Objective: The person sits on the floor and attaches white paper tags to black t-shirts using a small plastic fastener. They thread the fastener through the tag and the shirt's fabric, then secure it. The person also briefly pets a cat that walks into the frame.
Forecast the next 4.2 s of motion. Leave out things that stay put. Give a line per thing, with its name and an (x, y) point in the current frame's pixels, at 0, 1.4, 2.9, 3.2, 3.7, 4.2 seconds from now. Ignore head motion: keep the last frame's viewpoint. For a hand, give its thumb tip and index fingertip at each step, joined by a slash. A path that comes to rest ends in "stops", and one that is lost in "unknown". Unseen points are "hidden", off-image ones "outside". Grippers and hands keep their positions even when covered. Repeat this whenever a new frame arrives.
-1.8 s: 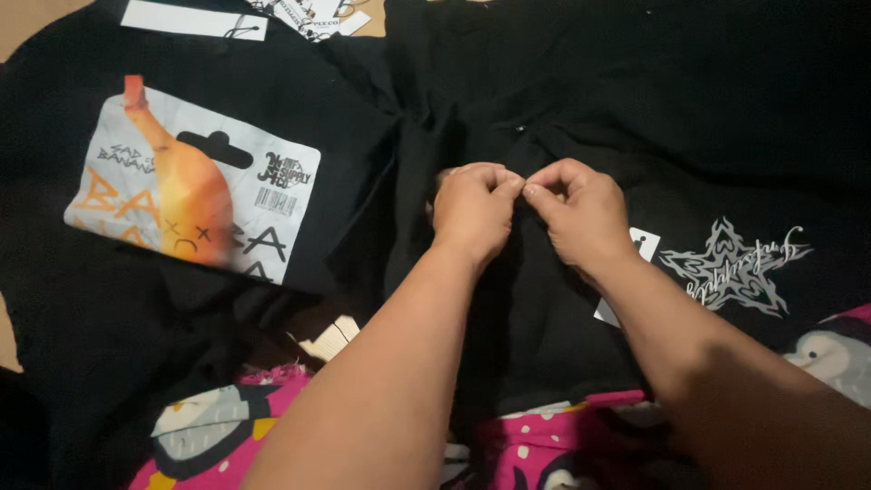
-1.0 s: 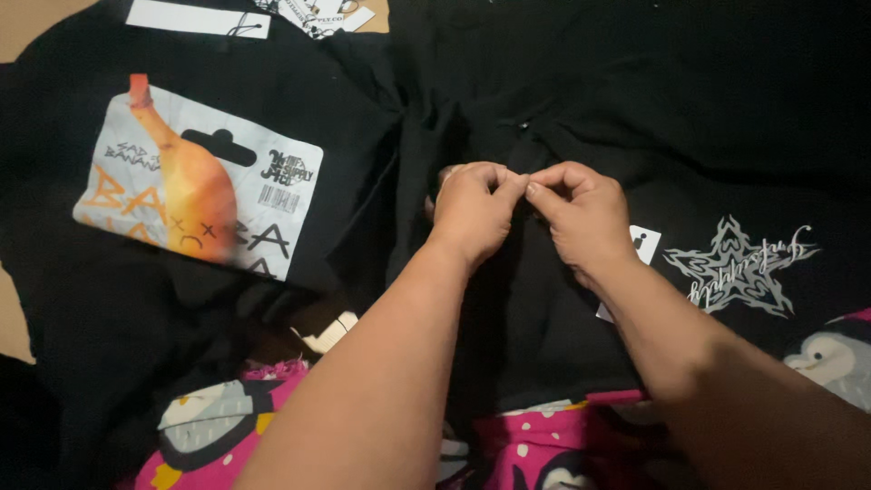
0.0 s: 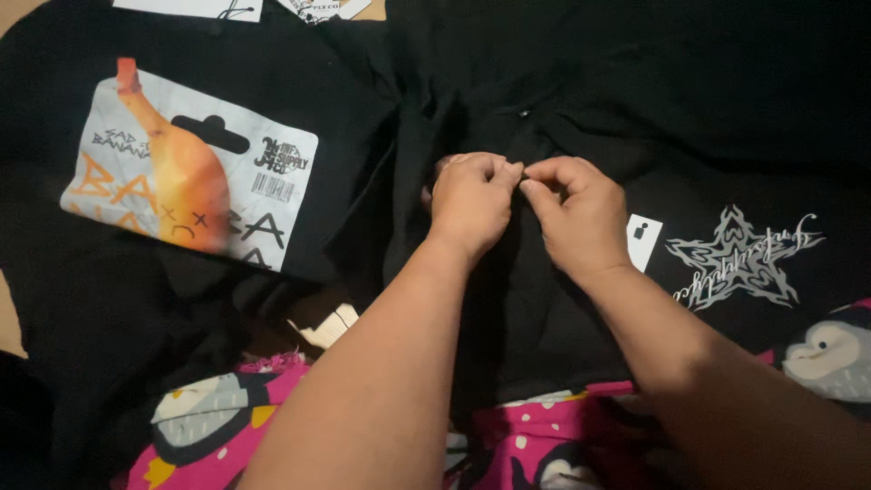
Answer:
white paper tag with black string fastener: (640, 245) (602, 281) (598, 298) (614, 288) (608, 285) (587, 238)
left hand: (516, 168)/(515, 180) (513, 172)/(522, 182) (557, 160)/(566, 146) (582, 171)/(586, 168) (559, 216)/(576, 197) (549, 203)/(562, 210)
right hand: (531, 184)/(526, 175) (551, 184)/(535, 178) (537, 210)/(538, 193) (563, 209)/(564, 191) (561, 218)/(561, 213) (569, 203)/(572, 214)

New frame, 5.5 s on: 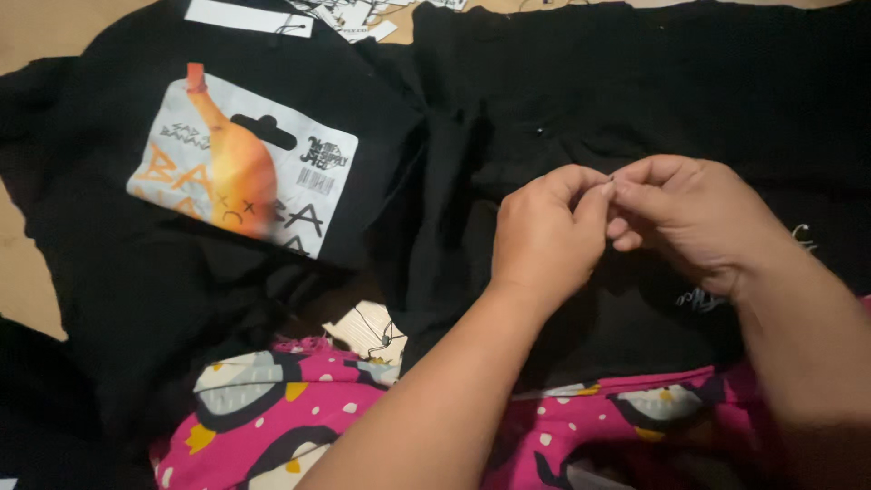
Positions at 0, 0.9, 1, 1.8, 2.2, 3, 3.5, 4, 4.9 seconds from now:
white paper tag with black string fastener: hidden (562, 192) (562, 187) (586, 245) (599, 232) (615, 187) (604, 166) (590, 196) (591, 200)
left hand: (604, 189)/(613, 195) (562, 199)/(558, 210) (562, 196)/(561, 204) (575, 187)/(574, 197) (590, 175)/(590, 184) (618, 149)/(620, 161) (612, 104)/(614, 124) (599, 117)/(605, 125) (607, 119)/(616, 123)
right hand: (609, 185)/(608, 194) (564, 227)/(561, 225) (570, 214)/(564, 207) (600, 203)/(588, 177) (615, 193)/(612, 176) (628, 147)/(650, 127) (636, 118)/(670, 84) (629, 121)/(641, 96) (625, 124)/(634, 113)

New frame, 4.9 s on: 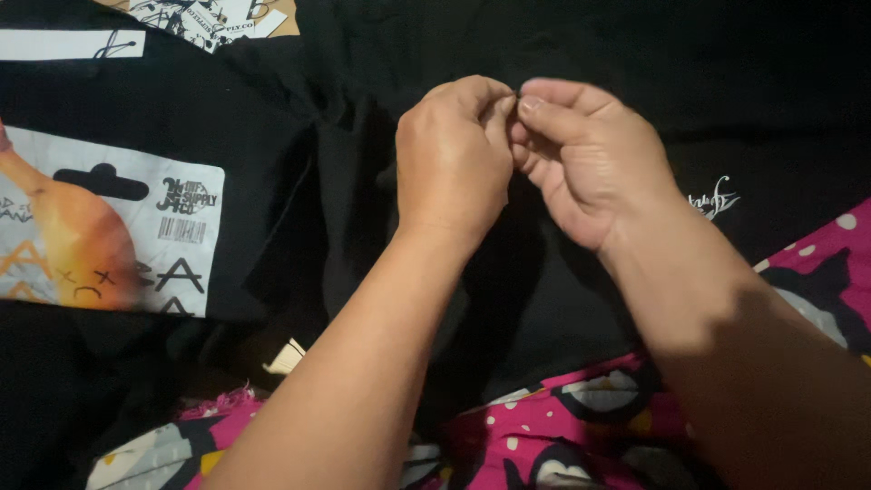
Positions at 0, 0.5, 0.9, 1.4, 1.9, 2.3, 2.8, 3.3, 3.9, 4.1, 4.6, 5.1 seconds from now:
white paper tag with black string fastener: (505, 191) (503, 194) (505, 195) (498, 193) (486, 188) (468, 192) (464, 193) (456, 191) (468, 198) (476, 204) (426, 207) (368, 258)
folded black t-shirt stack with banana print: (109, 201) (109, 201) (109, 201) (109, 201) (109, 201) (109, 201) (109, 201) (109, 201) (109, 201) (109, 201) (109, 201) (120, 173)
left hand: (502, 104)/(514, 106) (498, 108)/(505, 120) (493, 126)/(506, 124) (503, 123)/(509, 140) (496, 134)/(502, 152) (493, 157)/(485, 175) (481, 164)/(479, 169) (462, 173)/(458, 171) (439, 214)/(409, 183) (447, 215)/(445, 217) (424, 210)/(409, 183) (203, 185)/(128, 160)
right hand: (523, 105)/(532, 91) (524, 100)/(538, 75) (526, 103)/(540, 74) (522, 121)/(533, 95) (508, 134)/(519, 114) (492, 168)/(498, 144) (485, 174)/(480, 161) (476, 180)/(482, 172) (483, 220)/(471, 168) (486, 186)/(485, 160) (445, 191)/(442, 129) (295, 203)/(271, 137)

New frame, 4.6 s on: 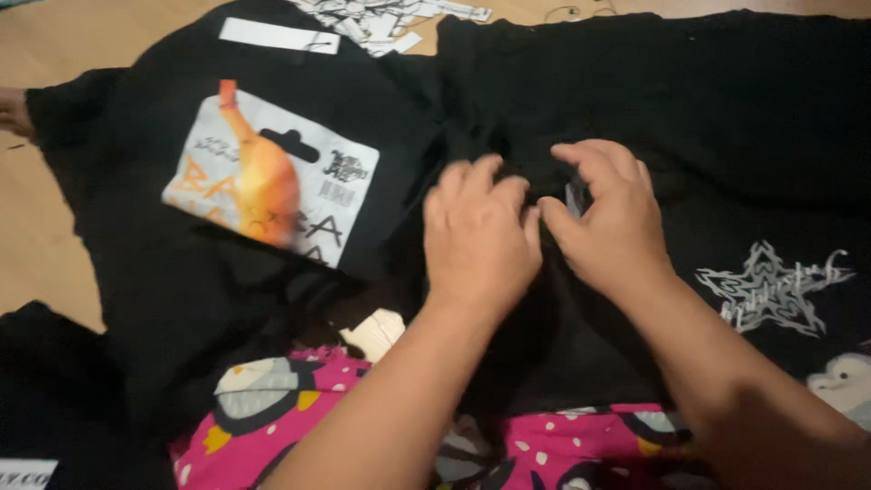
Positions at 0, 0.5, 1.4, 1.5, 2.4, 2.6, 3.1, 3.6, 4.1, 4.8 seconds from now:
white paper tag with black string fastener: (573, 201) (582, 297) stops
folded black t-shirt stack with banana print: (283, 166) (284, 139) (290, 151) (287, 151) (285, 75) (274, 47) (338, 30) (359, 19) (289, 23) (289, 23)
black t-shirt with star print: (619, 299) (619, 299) (619, 299) (619, 299) (619, 299) (619, 299) (619, 299) (619, 299) (628, 242) (625, 276)
left hand: (530, 216)/(521, 191) (353, 158)/(298, 128) (277, 161)/(234, 247) (271, 165)/(228, 252) (323, 91)/(261, 211) (292, 28)/(228, 159) outside outside/(215, 2) (417, 117)/(440, 152) (522, 167)/(470, 167)
right hand: (548, 205)/(559, 149) (416, 189)/(408, 130) (333, 197)/(408, 153) (346, 207)/(418, 166) (360, 140)/(374, 106) (356, 126)/(380, 88) (355, 129)/(389, 79) (379, 108)/(413, 62) (438, 166)/(445, 121) (544, 174)/(565, 123)

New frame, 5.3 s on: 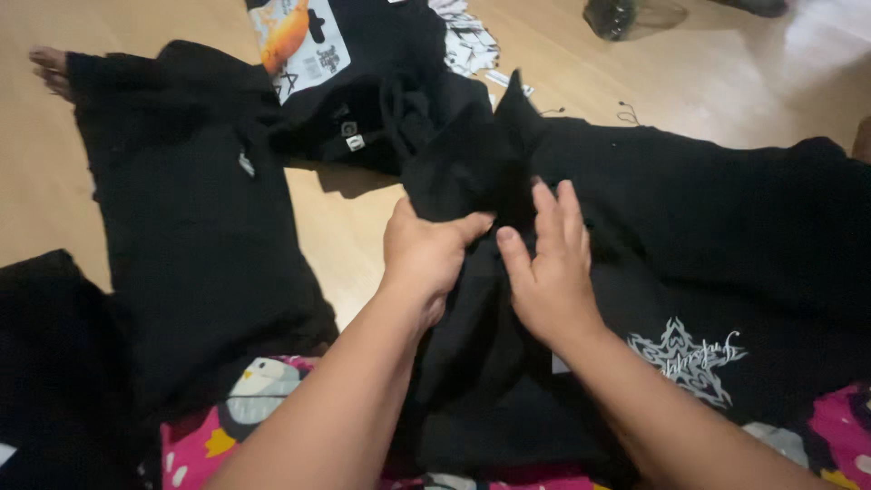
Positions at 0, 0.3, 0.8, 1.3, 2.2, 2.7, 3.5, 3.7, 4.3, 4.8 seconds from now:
black t-shirt with star print: (578, 347) (569, 361) (565, 358) (567, 357) (575, 322) (580, 303) (574, 273) (572, 275) (566, 287) (560, 300)
left hand: (486, 220)/(450, 202) (455, 274)/(406, 264) (513, 293)/(498, 224) (501, 307)/(464, 253) (480, 212)/(493, 221) (571, 315)/(575, 254) (525, 353)/(531, 353) (540, 360)/(532, 320) (516, 296)/(488, 306) (481, 323)/(510, 269)
right hand: (504, 233)/(537, 182) (505, 278)/(515, 217) (571, 267)/(575, 205) (598, 267)/(604, 193) (665, 228)/(662, 190) (616, 244)/(618, 175) (582, 393)/(554, 300) (575, 326)/(566, 309) (530, 334)/(555, 355) (612, 328)/(626, 242)

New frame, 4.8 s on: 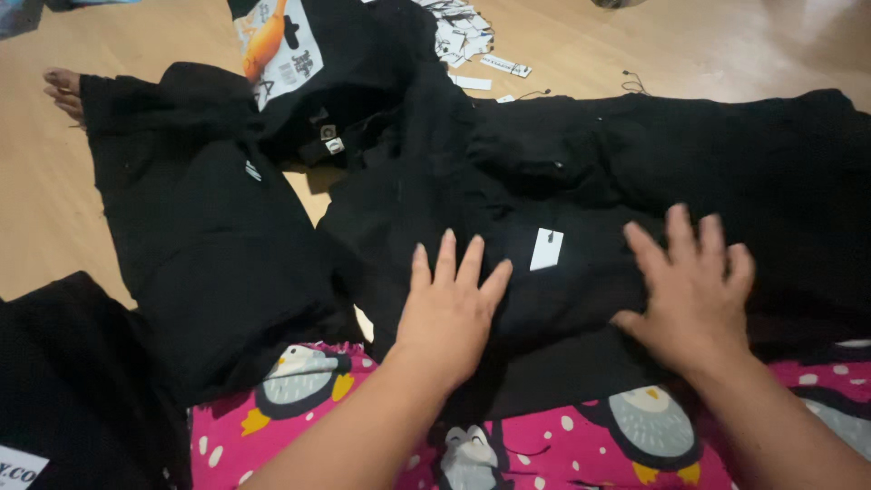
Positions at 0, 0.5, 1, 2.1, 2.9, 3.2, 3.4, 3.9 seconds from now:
white paper tag with black string fastener: (546, 250) (546, 250) (592, 219) (436, 210) (30, 294) outside outside outside
black t-shirt with star print: (565, 293) (564, 281) (586, 293) (470, 286) (128, 326) outside outside outside
left hand: (479, 319)/(507, 263) (455, 275)/(466, 209) (482, 280)/(493, 249) (330, 252)/(355, 253) outside outside outside outside
right hand: (620, 320)/(631, 230) (688, 270)/(721, 217) (769, 277)/(776, 248) (596, 269)/(613, 242) (350, 241)/(334, 203) (211, 322)/(155, 290) (203, 358)/(98, 294) (222, 416)/(225, 415)

